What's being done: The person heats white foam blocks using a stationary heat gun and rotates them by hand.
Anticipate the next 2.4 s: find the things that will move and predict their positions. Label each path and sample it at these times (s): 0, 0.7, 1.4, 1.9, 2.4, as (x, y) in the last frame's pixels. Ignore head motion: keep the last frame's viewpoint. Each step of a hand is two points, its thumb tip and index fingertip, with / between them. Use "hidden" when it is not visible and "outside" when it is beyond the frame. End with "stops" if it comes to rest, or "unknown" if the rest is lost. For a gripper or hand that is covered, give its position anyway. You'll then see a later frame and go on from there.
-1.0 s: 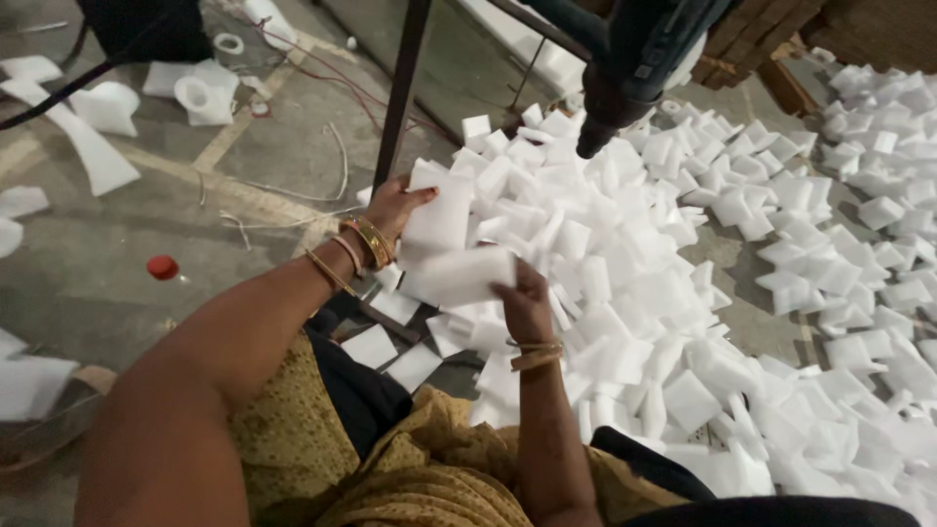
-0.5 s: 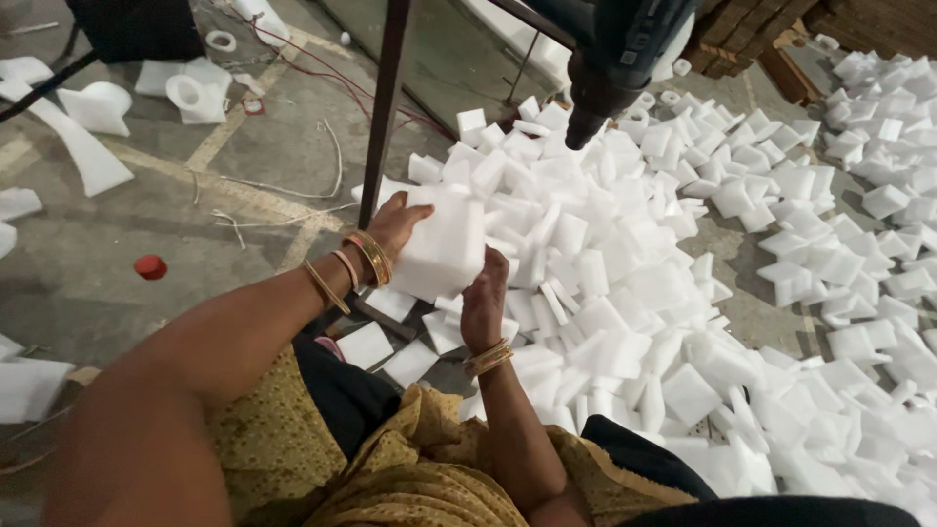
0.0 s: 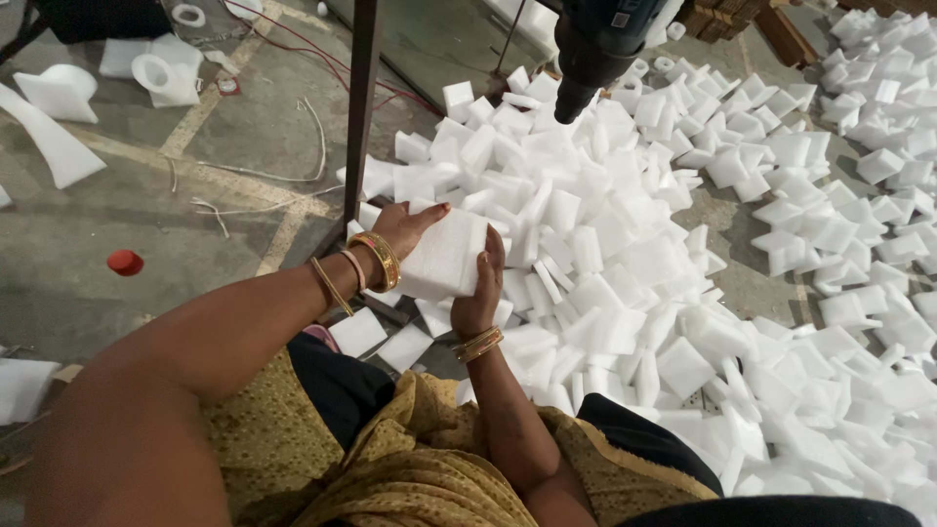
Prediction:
thick white foam block: (439, 253) (440, 251) (455, 215) (475, 152) (468, 215)
thin white foam piece: (474, 256) (476, 251) (499, 212) (524, 158) (501, 205)
left hand: (447, 205)/(428, 220) (446, 203)/(441, 220) (461, 160)/(470, 171) (465, 81)/(477, 97) (469, 161)/(469, 170)
right hand: (473, 261)/(477, 237) (484, 255)/(484, 222) (556, 215)/(506, 178) (583, 121)/(519, 113) (539, 219)/(509, 177)

